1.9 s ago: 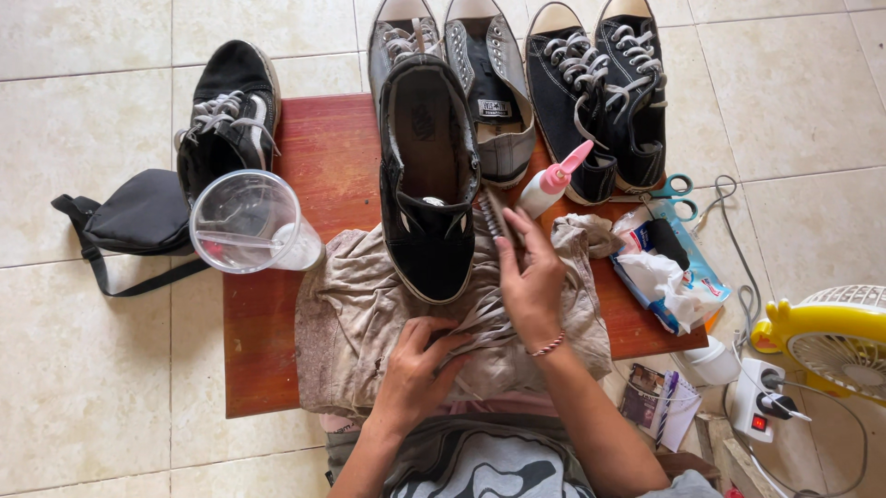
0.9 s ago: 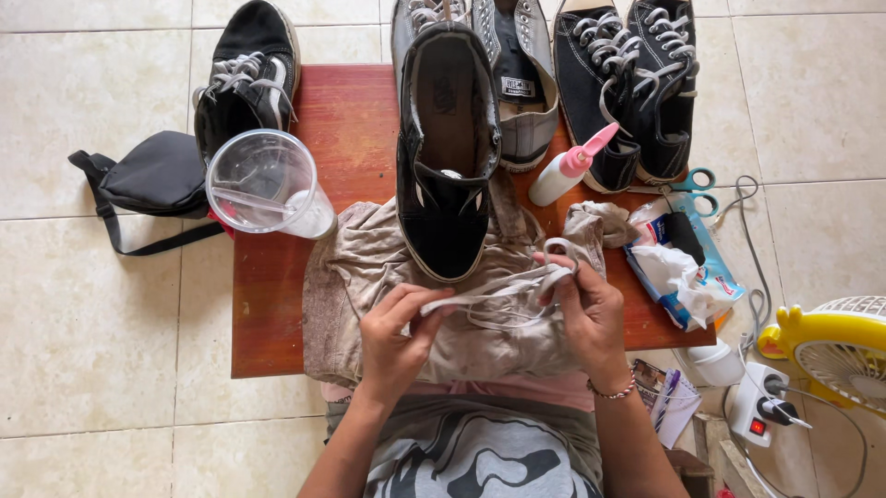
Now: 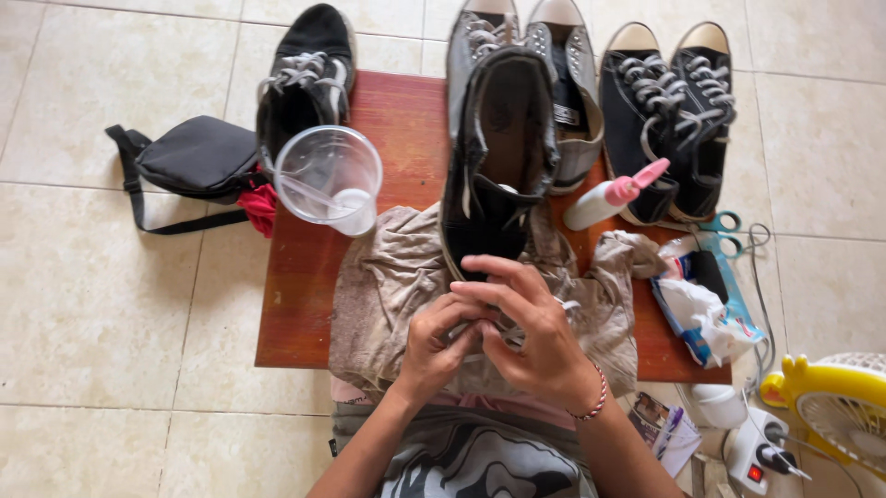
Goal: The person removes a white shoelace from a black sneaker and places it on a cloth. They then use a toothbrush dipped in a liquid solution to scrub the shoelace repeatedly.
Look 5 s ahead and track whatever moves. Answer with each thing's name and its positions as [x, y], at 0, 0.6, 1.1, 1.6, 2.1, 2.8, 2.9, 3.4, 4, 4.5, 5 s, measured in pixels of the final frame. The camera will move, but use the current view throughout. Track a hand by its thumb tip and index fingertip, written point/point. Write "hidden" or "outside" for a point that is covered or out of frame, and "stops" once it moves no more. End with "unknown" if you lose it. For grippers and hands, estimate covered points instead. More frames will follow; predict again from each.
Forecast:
white shoelace: [507, 326] [541, 297] [542, 308] [548, 306] [563, 309] [541, 310] [545, 319] [434, 304] [430, 306] [422, 291] [413, 289]
clear plastic cup: [331, 180] [383, 204] [678, 291] [702, 286] [682, 270] [691, 275] stops
clear toothbrush: [313, 192] [410, 215] hidden hidden hidden [708, 294] [711, 298] [728, 317] [786, 342] [756, 330] [734, 315]
left hand: [489, 324]/[492, 314] [476, 326]/[480, 318] [502, 320]/[522, 315] [519, 321]/[542, 318] [541, 324]/[555, 317] [535, 338]/[556, 296] [527, 325]/[548, 300] [417, 315]/[434, 282] [332, 304]/[359, 293] [525, 344]/[530, 336] [526, 370]/[520, 344]
right hand: [477, 312]/[450, 277] [422, 241]/[406, 242] [675, 338]/[695, 337] [701, 330]/[712, 324] [675, 319]/[720, 279] [665, 301]/[677, 288] [668, 302]/[681, 292] [692, 297]/[712, 292] [856, 374]/[846, 364] [833, 390]/[821, 377] [742, 368]/[757, 363]

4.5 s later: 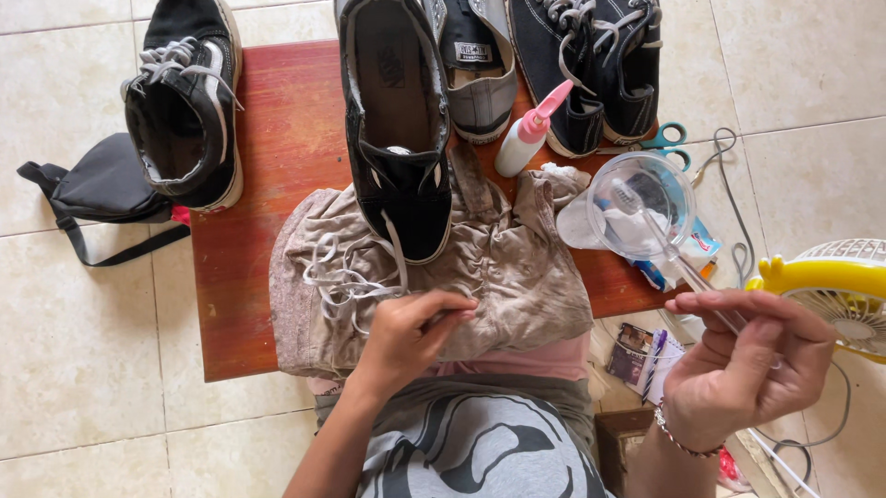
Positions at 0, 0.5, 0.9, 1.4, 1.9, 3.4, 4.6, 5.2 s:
white shoelace: [346, 279] [345, 277] [345, 270] [380, 274] [373, 291] [371, 318] [372, 309] [367, 309]
clear toothbrush: [681, 264] [666, 250] [656, 256] [661, 255] [661, 253] [529, 324] [526, 299] [529, 294]
left hand: [465, 315]/[469, 306] [476, 340]/[468, 314] [412, 273]/[391, 275] [369, 267]/[372, 264] [482, 294]/[473, 296] [463, 315]/[457, 323] [463, 321]/[462, 306] [452, 311]/[452, 310]
right hand: [768, 315]/[756, 302] [684, 303]/[697, 296] [676, 307]/[689, 279] [683, 310]/[686, 279] [651, 283]/[684, 262] [533, 348]/[533, 330] [532, 330]/[530, 308] [534, 330]/[534, 307]

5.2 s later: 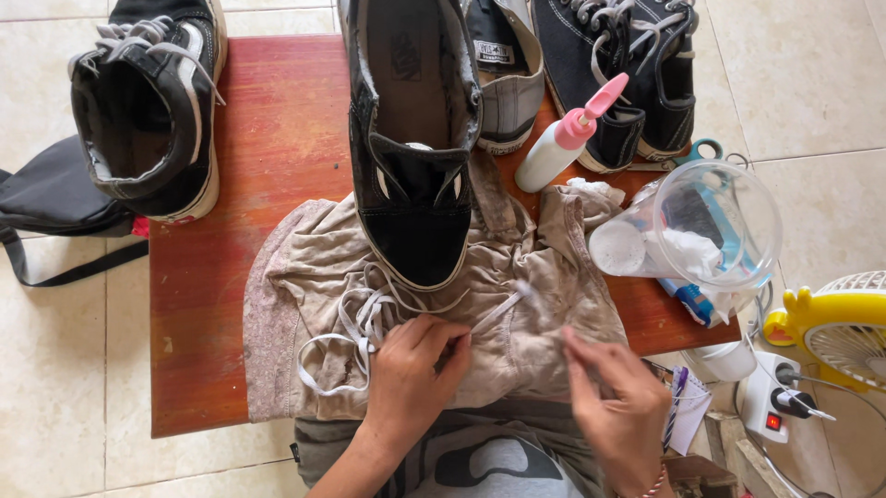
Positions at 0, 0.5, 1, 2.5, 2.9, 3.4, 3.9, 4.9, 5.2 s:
clear toothbrush: [552, 318] [530, 345] [532, 344] [516, 349] [528, 343] [511, 350] [542, 323] [521, 341] [519, 341]
right hand: [558, 362]/[559, 334] [549, 374]/[549, 345] [555, 368]/[553, 342] [545, 376]/[541, 350] [544, 377]/[544, 347] [542, 377]/[539, 349] [556, 359]/[555, 336] [544, 365]/[541, 341] [544, 364]/[538, 339]

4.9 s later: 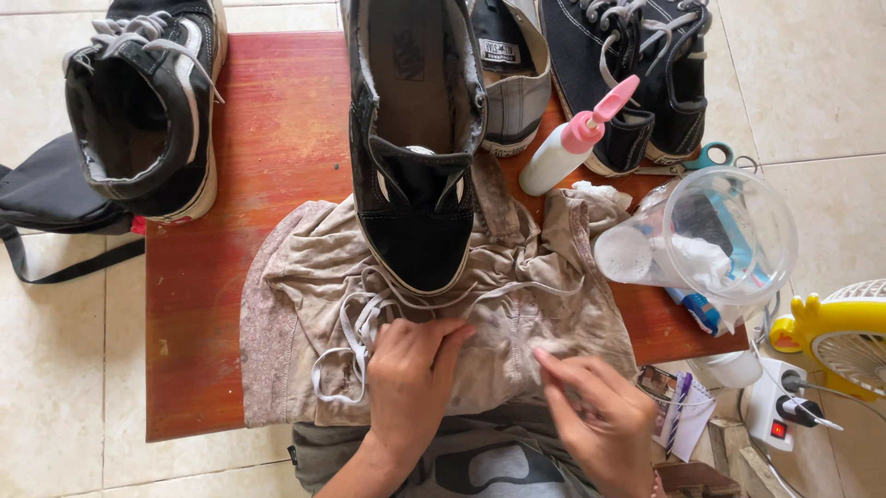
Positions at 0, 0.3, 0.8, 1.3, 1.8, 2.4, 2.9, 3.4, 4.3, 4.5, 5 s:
clear toothbrush: [526, 346] [524, 346] [554, 312] [530, 330] [511, 355] [514, 351] [548, 327] [552, 317] [556, 319] [520, 350] [536, 340]
left hand: [461, 327]/[459, 324] [465, 349]/[467, 328] [461, 338]/[461, 344] [476, 341]/[463, 340] [449, 338]/[460, 338] [449, 343]/[474, 333] [454, 338]/[460, 348] [455, 338]/[467, 337] [449, 350]/[469, 349] [454, 338]/[470, 340] [465, 344]/[470, 334]

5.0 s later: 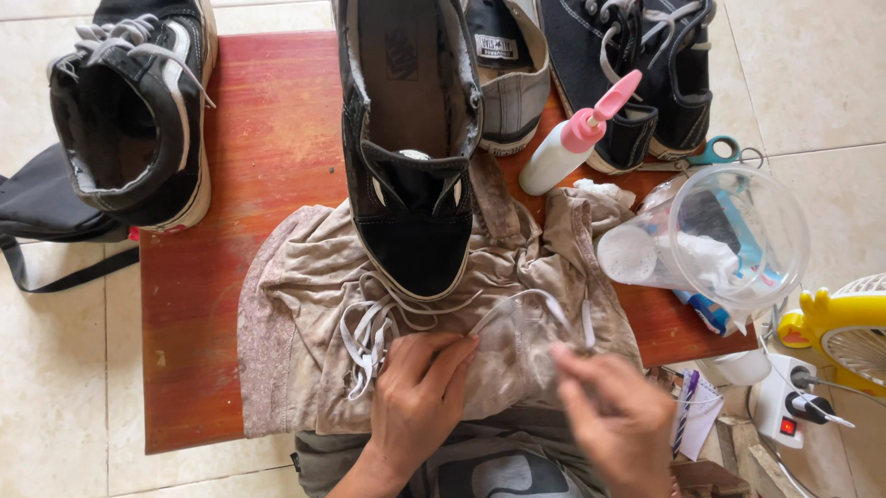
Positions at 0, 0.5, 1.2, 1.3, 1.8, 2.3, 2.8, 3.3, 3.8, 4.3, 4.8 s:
clear toothbrush: [540, 342] [558, 314] [523, 353] [532, 343] [520, 354] [554, 331] [552, 320] [523, 350] [561, 316] [524, 342] [529, 346]
left hand: [467, 347]/[472, 338] [451, 348]/[470, 337] [453, 344]/[468, 336] [455, 345]/[470, 338] [456, 340]/[468, 336] [456, 344]/[469, 336] [464, 335]/[458, 332] [448, 349]/[465, 329] [463, 351]/[467, 333] [460, 345]/[462, 323] [468, 353]/[468, 338]

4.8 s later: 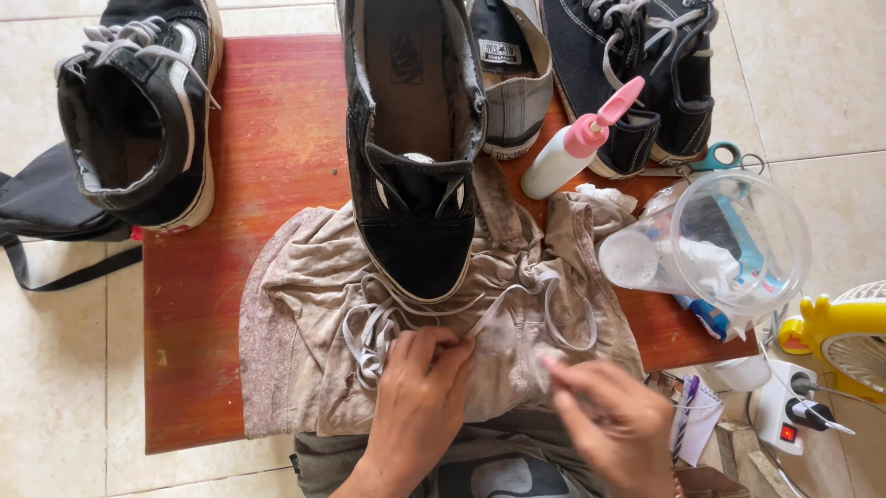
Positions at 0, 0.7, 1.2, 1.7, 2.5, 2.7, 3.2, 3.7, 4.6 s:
white shoelace: [372, 336] [377, 333] [375, 332] [376, 330] [379, 331] [376, 332] [377, 334] [402, 325] [363, 339]
clear toothbrush: [530, 350] [531, 338] [526, 355] [562, 321] [514, 356] [553, 322] [526, 344] [538, 331] [544, 339]
left hand: [469, 356]/[470, 341] [464, 348]/[463, 338] [451, 355]/[469, 338] [458, 340]/[455, 330] [446, 357]/[467, 335] [440, 348]/[470, 334] [458, 339]/[467, 330] [443, 356]/[442, 340] [453, 344]/[450, 350]
right hand: [559, 375]/[555, 352] [551, 373]/[546, 344] [554, 377]/[549, 355] [568, 363]/[566, 339] [542, 382]/[536, 354] [564, 368]/[563, 342] [550, 379]/[544, 350] [557, 364]/[556, 340] [561, 374]/[558, 351]

